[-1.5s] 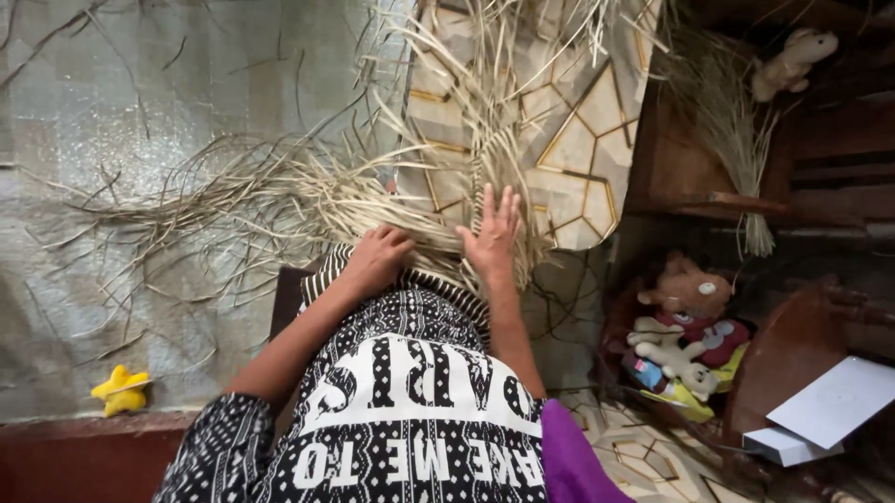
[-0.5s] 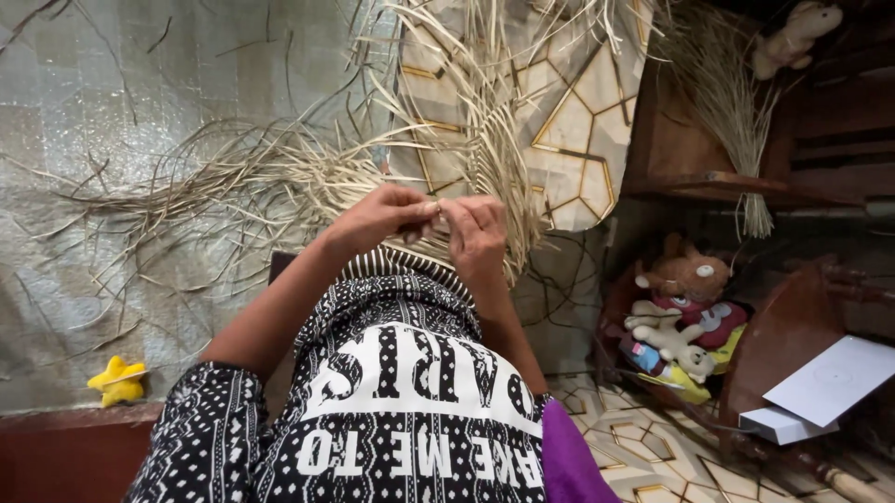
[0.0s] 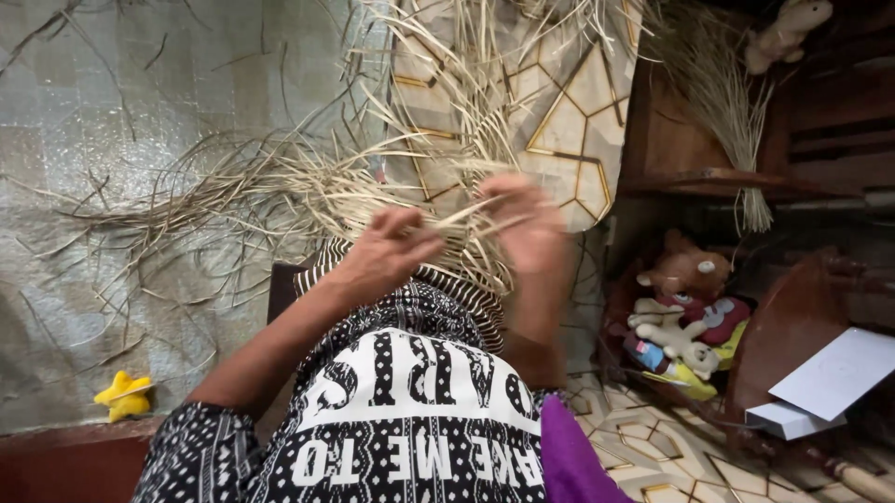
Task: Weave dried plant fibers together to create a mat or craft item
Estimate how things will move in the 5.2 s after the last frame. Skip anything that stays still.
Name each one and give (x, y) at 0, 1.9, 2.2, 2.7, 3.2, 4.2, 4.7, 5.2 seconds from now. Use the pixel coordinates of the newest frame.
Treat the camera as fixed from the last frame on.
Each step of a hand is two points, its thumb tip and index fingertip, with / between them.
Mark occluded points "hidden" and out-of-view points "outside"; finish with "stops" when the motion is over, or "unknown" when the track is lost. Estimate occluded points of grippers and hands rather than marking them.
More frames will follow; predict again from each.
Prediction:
long dried fiber strip: (461, 215) (570, 295) (512, 287) (496, 300) (487, 255) (679, 302) (522, 238) (524, 233)
left hand: (418, 245)/(446, 240) (192, 201)/(142, 166) (403, 257)/(405, 250) (428, 275)/(421, 265) (417, 243)/(422, 240) (214, 115)/(233, 99) (522, 243)/(510, 253) (504, 245)/(495, 242)
right hand: (537, 193)/(510, 191) (585, 258)/(578, 263) (511, 242)/(506, 233) (481, 243)/(473, 241) (539, 281)/(535, 275) (711, 303)/(720, 305) (510, 246)/(500, 249) (513, 236)/(502, 237)

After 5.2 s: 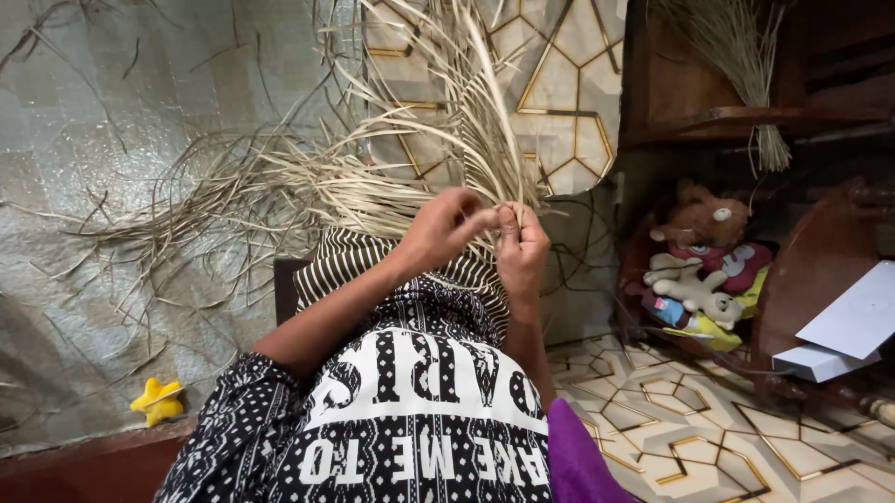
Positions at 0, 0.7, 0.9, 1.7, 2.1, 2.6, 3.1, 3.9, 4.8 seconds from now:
long dried fiber strip: (515, 204) (496, 215) (554, 212) (574, 204) (531, 194) (480, 185) (480, 225) (443, 185) (471, 194)
left hand: (495, 219)/(487, 217) (418, 130)/(422, 141) (360, 100)/(367, 111) (474, 157)/(469, 165) (496, 189)/(500, 206) (479, 167)/(473, 168) (199, 80)/(213, 82) (283, 151)/(272, 142) (449, 204)/(448, 206)
right hand: (503, 209)/(492, 211) (506, 228)/(504, 228) (574, 228)/(573, 226) (631, 214)/(609, 214) (533, 169)/(533, 157) (484, 187)/(479, 189) (528, 226)/(517, 236) (511, 204)/(503, 210) (486, 206)/(483, 212)

